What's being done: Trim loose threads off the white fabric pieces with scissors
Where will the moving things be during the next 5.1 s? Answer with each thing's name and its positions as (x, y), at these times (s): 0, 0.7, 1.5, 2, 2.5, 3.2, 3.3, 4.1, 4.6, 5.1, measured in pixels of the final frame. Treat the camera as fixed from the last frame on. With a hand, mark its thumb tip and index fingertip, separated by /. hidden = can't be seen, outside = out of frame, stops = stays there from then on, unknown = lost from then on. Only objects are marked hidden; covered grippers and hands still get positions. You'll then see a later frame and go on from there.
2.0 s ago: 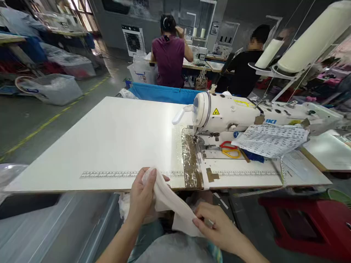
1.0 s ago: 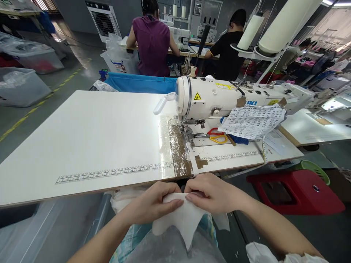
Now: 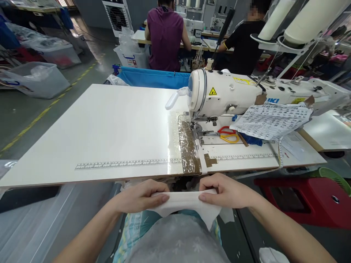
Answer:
red and yellow scissors: (225, 134) (225, 134) (225, 134) (223, 135) (224, 145) (208, 188) (208, 187) (206, 189) (215, 164) (226, 137)
white fabric piece: (185, 202) (185, 198) (177, 194) (174, 189) (168, 190) (171, 197) (171, 197) (173, 198) (172, 198) (170, 204)
left hand: (172, 197)/(162, 207) (161, 190)/(158, 196) (155, 161)/(162, 167) (178, 187)/(192, 180) (174, 187)/(183, 184) (180, 189)/(182, 195) (180, 189)/(182, 196) (185, 192)/(184, 199) (183, 189)/(183, 197) (161, 219)/(167, 219)
right hand: (200, 199)/(206, 200) (212, 195)/(220, 202) (196, 201)/(196, 204) (227, 141)/(221, 135) (233, 148)/(230, 147) (208, 185)/(212, 181) (208, 184)/(212, 181) (204, 187)/(213, 187) (210, 164)/(218, 165) (189, 198)/(186, 190)

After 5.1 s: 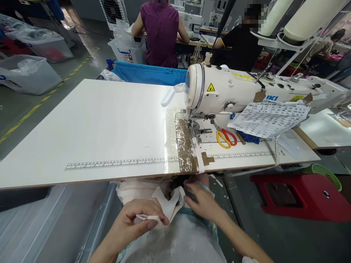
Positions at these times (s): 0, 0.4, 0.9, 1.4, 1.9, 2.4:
white fabric piece: (166, 205) (147, 223) (131, 192) (139, 187) hidden hidden
white fabric piece: hidden hidden hidden hidden (202, 222) (165, 167)
left hand: (156, 220)/(163, 220) (147, 221)/(152, 194) (95, 196)/(100, 184) (151, 198)/(153, 189) (211, 213)/(199, 218) (102, 163)/(105, 164)
right hand: (186, 197)/(183, 189) (165, 205)/(161, 205) (172, 195)/(168, 188) (203, 187)/(202, 192) (211, 207)/(206, 208) (248, 159)/(241, 159)

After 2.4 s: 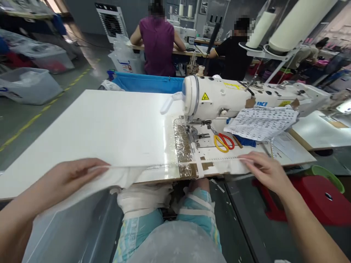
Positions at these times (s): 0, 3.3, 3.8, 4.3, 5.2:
white fabric piece: (165, 172) (196, 156) (188, 159) (163, 166) (142, 194)
right hand: (244, 162)/(238, 161) (229, 161)/(229, 154) (235, 162)/(235, 154) (217, 166)/(211, 160) (194, 199)/(185, 195)

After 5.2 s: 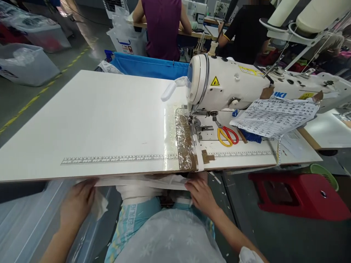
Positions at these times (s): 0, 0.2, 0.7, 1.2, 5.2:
white fabric piece: hidden hidden (199, 193) (183, 201) (161, 161)
left hand: (94, 188)/(100, 179) (107, 190)/(110, 181) (197, 186)/(194, 196) (138, 197)/(138, 203) unknown
right hand: (193, 190)/(184, 186) (197, 185)/(197, 183) (203, 203)/(202, 210) (230, 195)/(231, 199) (214, 154)/(213, 156)

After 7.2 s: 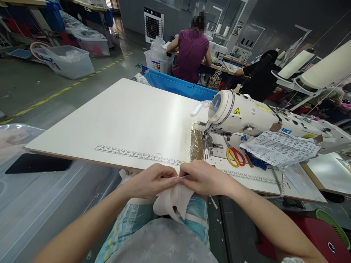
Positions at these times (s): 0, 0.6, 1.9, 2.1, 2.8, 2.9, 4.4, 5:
white fabric piece: (175, 197) (174, 196) (177, 195) (178, 194) (184, 187) (185, 187) (206, 203) (199, 202)
left hand: (184, 179)/(168, 189) (184, 177)/(170, 188) (173, 189)/(167, 195) (170, 186)/(167, 195) (160, 180)/(161, 185) (160, 179)/(160, 184) (200, 197)/(191, 203) (192, 189)/(178, 198)
right hand: (182, 180)/(184, 182) (185, 180)/(188, 181) (190, 188)/(198, 191) (193, 188)/(202, 193) (214, 188)/(221, 199) (216, 189)/(223, 200) (213, 193)/(219, 202) (213, 194)/(214, 202)

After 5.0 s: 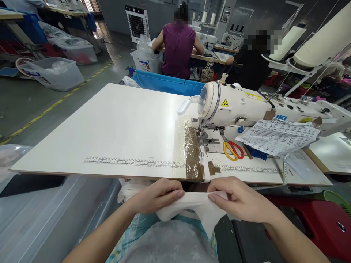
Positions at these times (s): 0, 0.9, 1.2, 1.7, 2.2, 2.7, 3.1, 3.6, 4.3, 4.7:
red and yellow scissors: (231, 148) (231, 148) (231, 148) (231, 148) (231, 152) (209, 187) (209, 188) (208, 188) (208, 190) (210, 186)
white fabric piece: (195, 204) (195, 196) (200, 193) (178, 184) (172, 184) (172, 196) (172, 195) (173, 196) (175, 198) (173, 199)
left hand: (186, 192)/(173, 202) (168, 188)/(166, 192) (168, 175)/(167, 180) (172, 161)/(175, 169) (172, 183)/(184, 177) (181, 184)/(180, 190) (181, 185)/(181, 191) (182, 187)/(180, 193) (185, 190)/(177, 200) (183, 189)/(178, 199)
right hand: (208, 195)/(211, 202) (227, 195)/(230, 204) (228, 196)/(228, 202) (218, 178)/(213, 177) (231, 157)/(234, 157) (206, 187)/(215, 185) (207, 186)/(215, 184) (207, 185)/(214, 186) (203, 192)/(213, 190) (198, 188)/(216, 186)

